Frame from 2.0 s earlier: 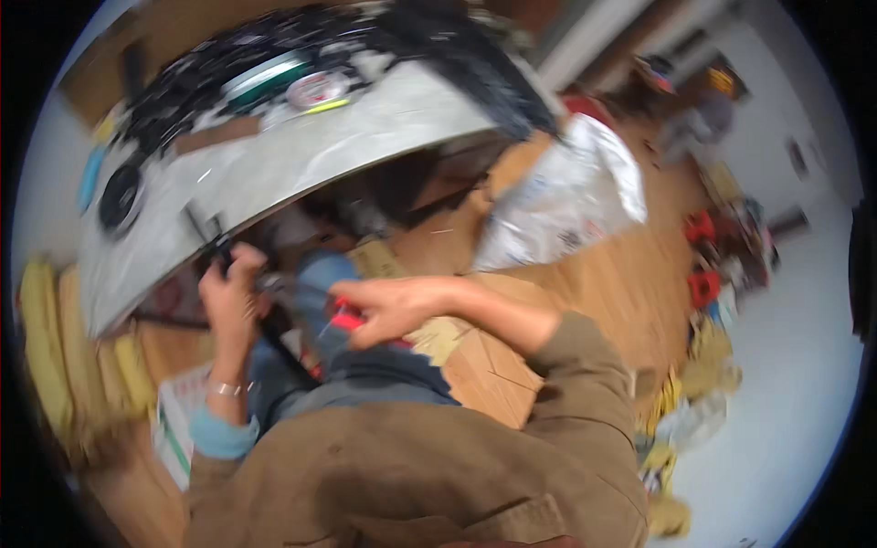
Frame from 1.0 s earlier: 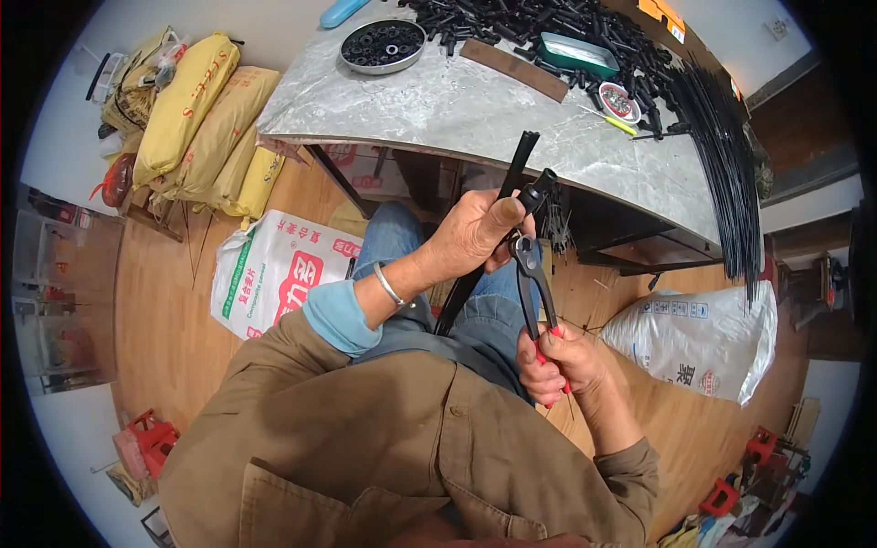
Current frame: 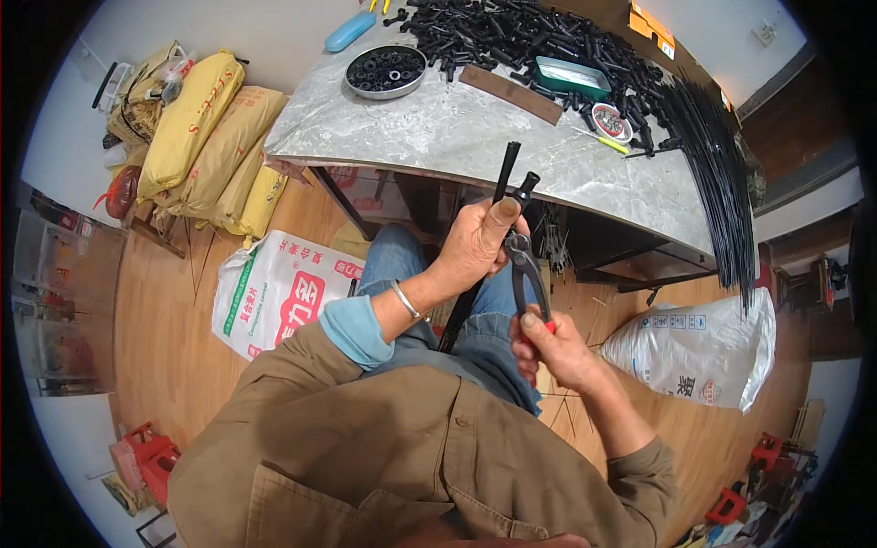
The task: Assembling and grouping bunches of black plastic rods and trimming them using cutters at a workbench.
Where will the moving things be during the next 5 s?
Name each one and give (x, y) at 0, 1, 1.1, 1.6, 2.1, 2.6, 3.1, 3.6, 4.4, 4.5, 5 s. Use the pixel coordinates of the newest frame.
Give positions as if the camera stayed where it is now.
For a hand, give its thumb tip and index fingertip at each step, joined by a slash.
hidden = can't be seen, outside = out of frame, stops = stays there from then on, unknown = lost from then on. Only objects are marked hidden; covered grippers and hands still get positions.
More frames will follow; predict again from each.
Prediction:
red-handled cutters: (532, 299) (529, 340) (529, 342) (571, 233) (600, 107) (619, 102) (598, 173) (575, 212) (566, 215) stops
bunch of black rods with a plastic sleeve: (480, 247) (492, 256) (493, 257) (471, 237) (473, 217) (475, 217) (483, 223) (481, 235) stops
small metal clip: hidden hidden hidden hidden hidden hidden (569, 162) (551, 178) (519, 208) stops
left hand: (508, 202)/(520, 241) (519, 218)/(524, 268) (517, 215)/(523, 271) (490, 169)/(504, 212) (494, 171)/(505, 209) (500, 173)/(511, 212) (511, 177)/(526, 208) (511, 193)/(524, 222) (502, 183)/(521, 205) stops
right hand: (524, 317)/(517, 339) (536, 345)/(519, 384) (534, 346)/(519, 386) (591, 248)/(586, 232) (607, 119)/(615, 119) (620, 116)/(628, 123) (577, 160)/(572, 169) (539, 208)/(531, 211) unknown

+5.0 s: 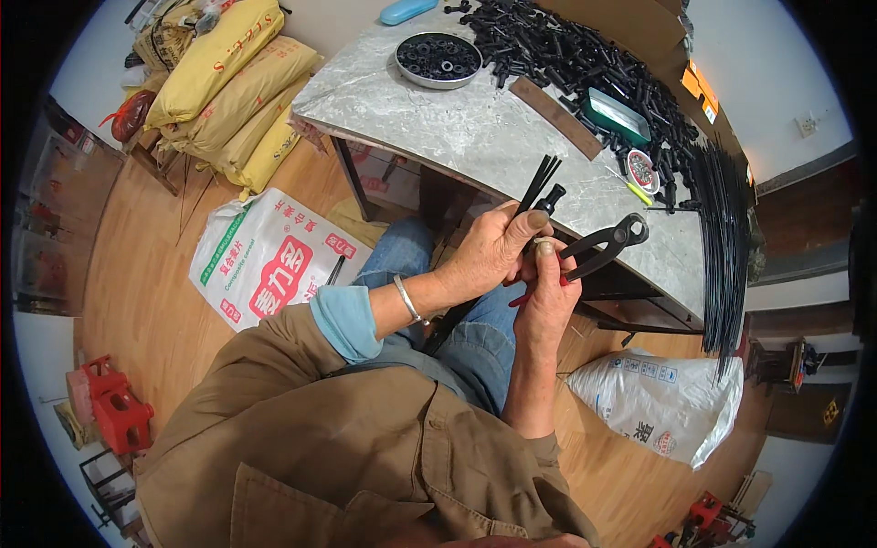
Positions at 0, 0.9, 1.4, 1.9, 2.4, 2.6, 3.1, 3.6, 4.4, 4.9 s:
red-handled cutters: (586, 255) (582, 253) (552, 331) (546, 337) (554, 334) (551, 333) (549, 335) (555, 317) (568, 334) (553, 300)
left hand: (540, 213)/(542, 236) (534, 208)/(540, 248) (542, 212)/(538, 259) (539, 213)/(535, 267) (543, 215)/(538, 264) (543, 216)/(537, 263) (541, 218)/(530, 267) (537, 215)/(531, 263) (540, 219)/(532, 268) (542, 214)/(528, 250)
right hand: (547, 242)/(537, 226) (551, 251)/(539, 248) (540, 346)/(531, 339) (534, 349)/(521, 346) (547, 346)/(530, 334) (541, 346)/(525, 340) (534, 345)/(522, 343) (540, 333)/(541, 337) (550, 346)/(548, 349) (543, 314)/(555, 304)

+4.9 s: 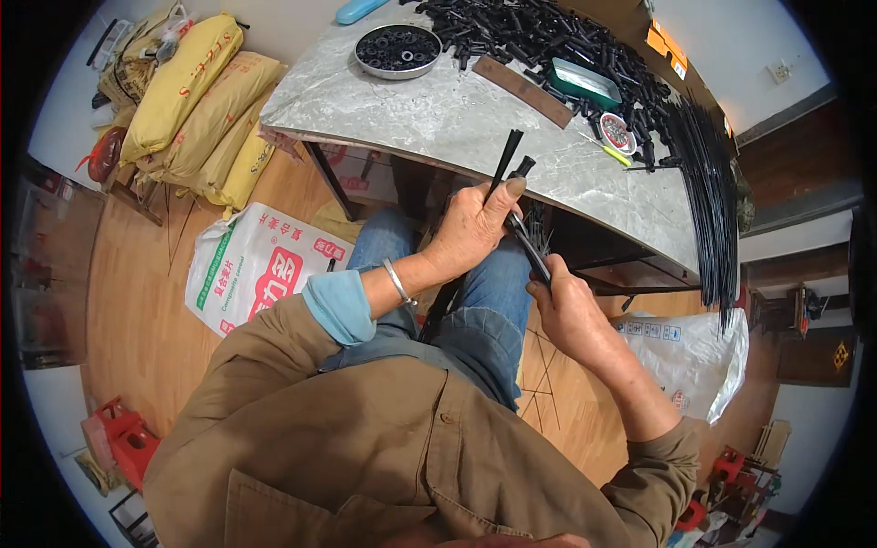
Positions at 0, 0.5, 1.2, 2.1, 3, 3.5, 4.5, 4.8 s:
red-handled cutters: (541, 271) (562, 167) (570, 172) stops
bunch of black rods with a plastic sleeve: (473, 240) (439, 221) (408, 180) (448, 279) (466, 270) (451, 248) (451, 224) (450, 234)
left hand: (518, 186)/(510, 225) (458, 133)/(465, 176) (273, 76)/(319, 91) (491, 221)/(502, 217) (500, 183)/(487, 215) (434, 64)/(421, 58) (472, 130)/(485, 136) (466, 136)/(482, 146)
right hand: (535, 287)/(545, 275) (548, 175)/(577, 176) (556, 292)/(519, 235) (470, 248)/(473, 233) (486, 228)/(490, 246) (470, 211)/(469, 216) (467, 183)/(461, 182) (464, 190)/(461, 198)

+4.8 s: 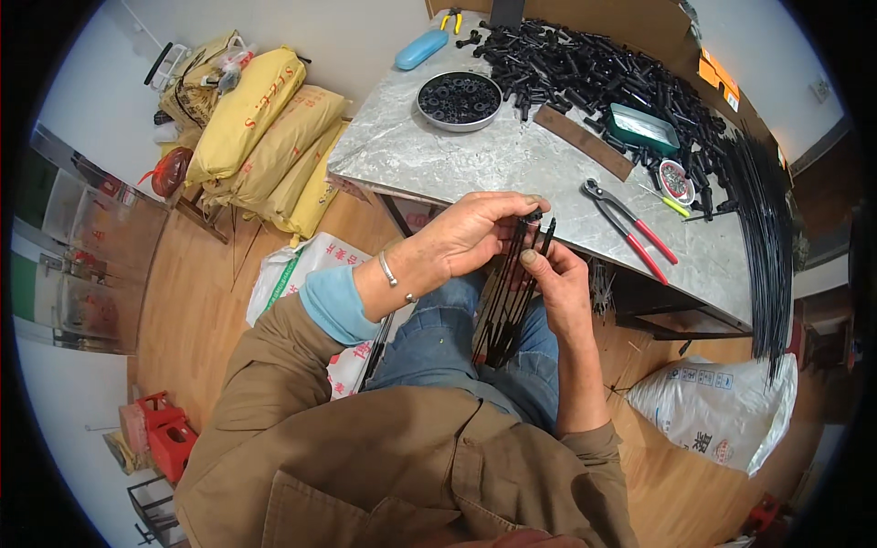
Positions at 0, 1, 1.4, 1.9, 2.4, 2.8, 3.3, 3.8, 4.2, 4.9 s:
bunch of black rods with a plastic sleeve: (511, 293) (522, 299) (524, 300) (528, 303) (530, 315) (523, 310) (515, 317) (521, 318) (520, 322) (513, 321)
small black plastic ring: (532, 215) (547, 224) (555, 218) (561, 226) (567, 252) (564, 231) (552, 240) (549, 242) (547, 253) hidden
short thin metal wire: hidden hidden hidden hidden hidden (574, 248) (566, 249) (565, 255) (562, 254) (555, 252)
left hand: (528, 199)/(544, 206) (549, 205)/(546, 214) (556, 228)/(559, 213) (557, 236)/(564, 217) (564, 248)/(584, 251) (571, 244)/(563, 228) (559, 258)/(555, 234) (557, 265)/(554, 247) (568, 277)/(556, 275) (539, 232)/(548, 263)
right hand: (527, 251)/(523, 257) (531, 253)/(528, 264) (541, 252)/(537, 262) (548, 252)/(545, 261) (550, 272)/(553, 287) (544, 258)/(547, 277) (531, 264)/(535, 283) (552, 271)/(544, 279) (543, 281)/(537, 295) (567, 257)/(570, 270)

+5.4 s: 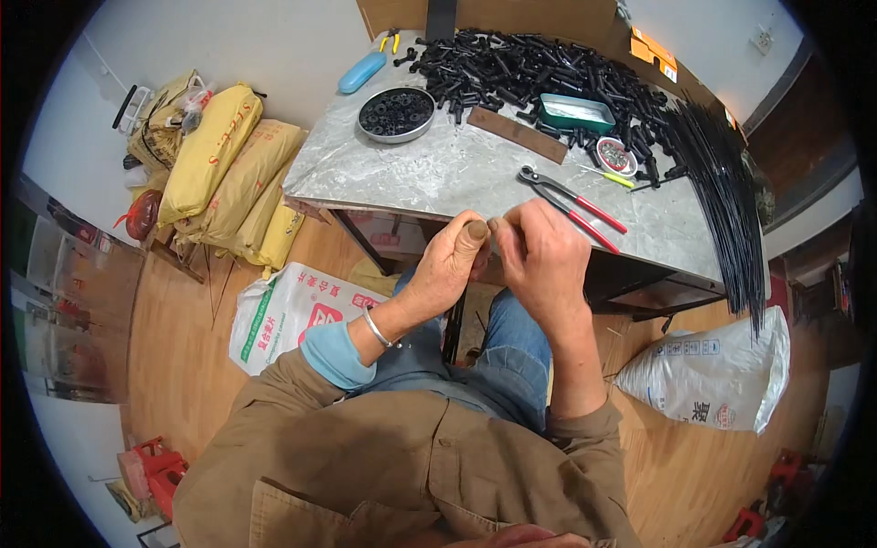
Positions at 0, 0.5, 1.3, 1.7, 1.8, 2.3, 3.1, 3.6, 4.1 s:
red-handled cutters: (571, 203) (571, 203) (561, 246) (566, 240) (562, 242) (515, 321) (507, 321) stops
bunch of black rods with a plastic sleeve: (458, 301) (452, 299) (432, 304) (435, 306) (434, 306) (438, 312) (420, 316) (426, 321) (428, 324)
short thin metal wire: hidden hidden (488, 232) (488, 232) (486, 232) (484, 248) (458, 252) (468, 259) hidden
left hand: (477, 222)/(484, 249) (470, 220)/(482, 241) (460, 204)/(487, 241) (466, 208)/(491, 235) (465, 208)/(490, 234) (465, 216)/(493, 254) (436, 219)/(468, 262) (445, 224)/(473, 269) (449, 223)/(480, 270)
right hand: (505, 217)/(518, 222) (552, 214)/(557, 219) (571, 253)/(584, 239) (580, 254)/(586, 239) (579, 260)/(583, 245) (511, 353)/(509, 338) (523, 336)/(519, 345) (525, 342)/(526, 346) (516, 341)/(504, 350)

